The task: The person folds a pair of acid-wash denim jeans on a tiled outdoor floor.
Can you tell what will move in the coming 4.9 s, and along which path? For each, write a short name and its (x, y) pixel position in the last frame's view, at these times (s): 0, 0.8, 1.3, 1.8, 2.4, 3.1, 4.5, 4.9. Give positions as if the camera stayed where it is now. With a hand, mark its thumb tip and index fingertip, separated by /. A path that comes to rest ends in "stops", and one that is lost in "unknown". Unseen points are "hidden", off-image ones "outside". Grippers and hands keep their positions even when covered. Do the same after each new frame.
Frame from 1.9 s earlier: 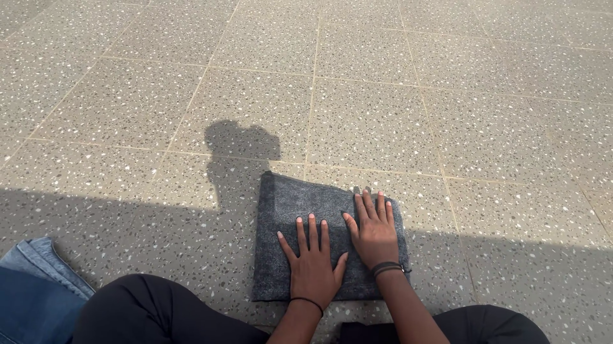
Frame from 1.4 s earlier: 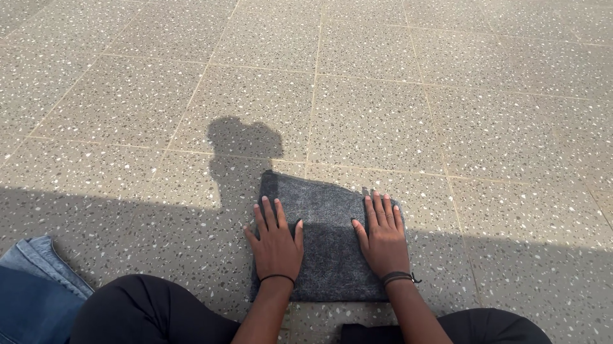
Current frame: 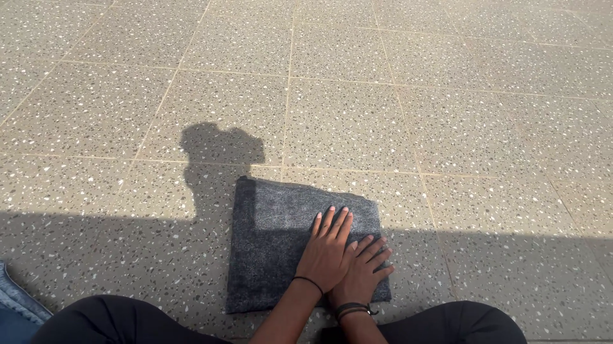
left hand: (353, 243)/(350, 216) (360, 234)/(343, 198) (282, 210)/(253, 186) (295, 217)/(265, 198) (293, 236)/(267, 213) stops
right hand: (345, 256)/(373, 238) (337, 258)/(374, 238) (331, 248)/(378, 239) (332, 244)/(378, 235) (333, 246)/(379, 237) (307, 247)/(322, 215) (328, 233)/(353, 204) (329, 233)/(353, 204)

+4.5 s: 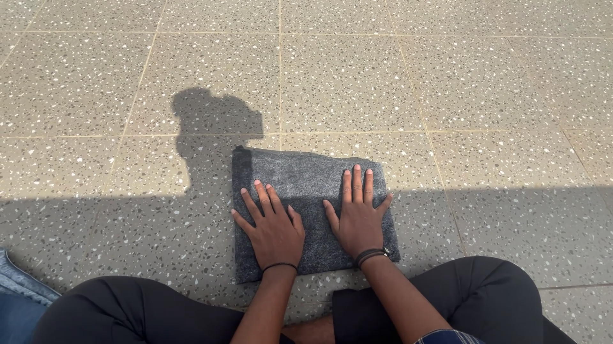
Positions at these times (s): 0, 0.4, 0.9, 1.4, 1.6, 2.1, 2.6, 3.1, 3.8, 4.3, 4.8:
left hand: (288, 209)/(265, 187) (288, 209)/(265, 186) (293, 209)/(267, 186) (317, 227)/(289, 181) (317, 229)/(288, 182) (319, 228)/(287, 180) (319, 229)/(288, 182) (312, 213)/(288, 183) (329, 232)/(319, 193) (308, 210)/(285, 182) (298, 201)/(270, 175)
right hand: (326, 202)/(350, 172) (327, 202)/(350, 171) (319, 206)/(345, 172) (311, 223)/(324, 184) (313, 215)/(336, 178) (315, 214)/(336, 175) (313, 216)/(322, 182) (320, 209)/(323, 181) (305, 218)/(324, 182) (328, 204)/(345, 178) (336, 203)/(366, 177)

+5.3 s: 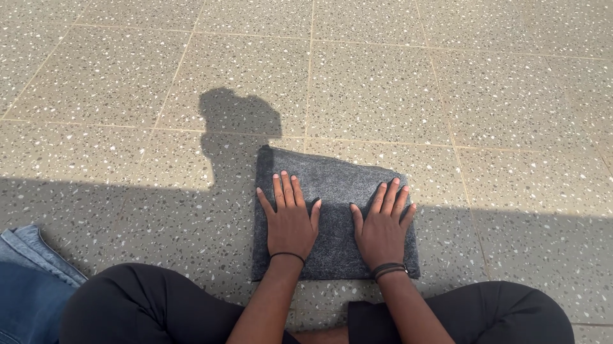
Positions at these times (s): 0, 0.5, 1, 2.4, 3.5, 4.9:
dark grey acid-wash jeans: (333, 218) (333, 218) (333, 218) (333, 218) (326, 200) (329, 216)
left hand: (318, 202)/(292, 176) (318, 202)/(292, 176) (319, 204)/(310, 201) (281, 267)/(295, 218) (281, 243)/(289, 205) (268, 172)/(232, 174)
right hand: (354, 206)/(387, 184) (355, 207)/(387, 185) (346, 214)/(357, 203) (384, 264)/(379, 223) (361, 254)/(374, 211) (396, 202)/(431, 185)

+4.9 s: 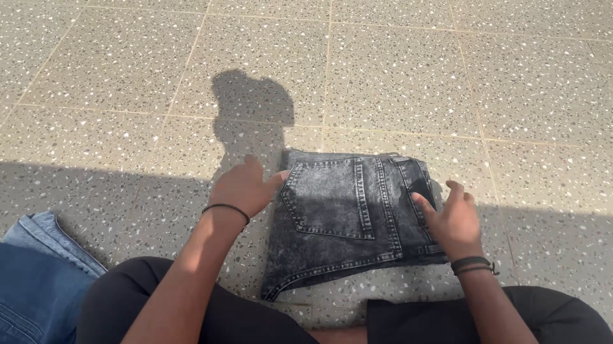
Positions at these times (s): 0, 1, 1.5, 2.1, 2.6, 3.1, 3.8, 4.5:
left hand: (288, 167)/(252, 167) (355, 214)/(336, 170) (335, 198)/(318, 165) (306, 167)/(288, 146) (357, 196)/(354, 167) (358, 197)/(355, 169) (356, 207)/(332, 164) (358, 204)/(331, 163)
right hand: (416, 199)/(454, 182) (370, 199)/(394, 170) (352, 200)/(373, 171) (359, 198)/(382, 170) (362, 197)/(383, 170) (355, 204)/(356, 174) (351, 208)/(363, 173) (365, 212)/(374, 175)

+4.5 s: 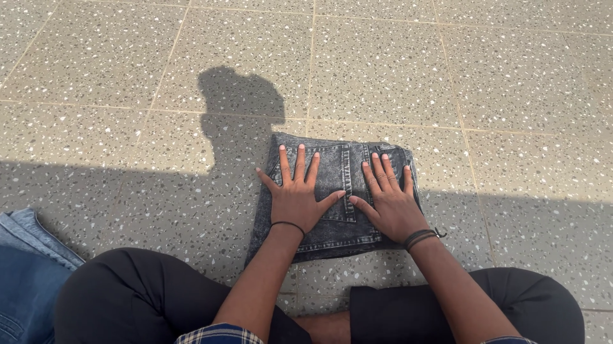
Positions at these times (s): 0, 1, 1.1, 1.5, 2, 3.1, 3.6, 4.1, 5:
dark grey acid-wash jeans: (337, 199) (337, 199) (337, 199) (337, 199) (339, 203) (289, 158) (309, 173) (309, 173) (301, 186)
left hand: (344, 194)/(317, 153) (360, 205)/(359, 173) (361, 205)/(360, 173) (361, 205)/(359, 173) (396, 242)/(380, 193) (156, 60)/(164, 80) (185, 150)/(158, 157) (192, 160)/(193, 164) (325, 157)/(299, 149)
right hand: (352, 202)/(360, 165) (361, 193)/(363, 164) (360, 193)/(363, 164) (360, 194)/(365, 163) (408, 221)/(433, 248) (440, 200)/(442, 194) (360, 211)/(373, 187) (358, 216)/(355, 186) (342, 227)/(327, 196)

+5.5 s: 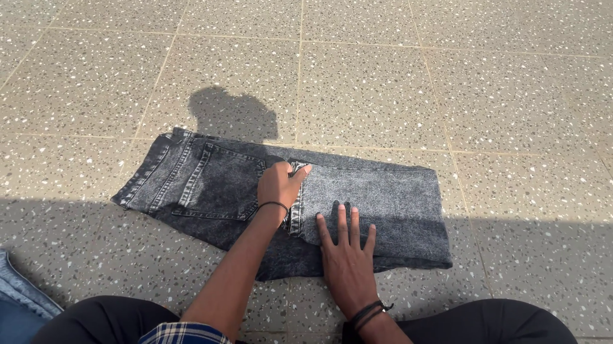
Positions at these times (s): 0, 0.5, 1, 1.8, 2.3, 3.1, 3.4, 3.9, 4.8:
left hand: (309, 169)/(287, 174) (305, 168)/(283, 177) (305, 192)/(289, 191) (307, 183)/(284, 171) (301, 184)/(282, 162) (419, 268)/(422, 258) (401, 285)/(413, 256) (299, 213)/(279, 217) (292, 210)/(281, 212)
right hand: (324, 248)/(319, 214) (323, 238)/(318, 209) (323, 239)/(319, 206) (395, 242)/(408, 212) (366, 244)/(402, 210) (445, 257)/(435, 237) (441, 251)/(433, 237) (370, 248)/(380, 202) (337, 241)/(330, 211)

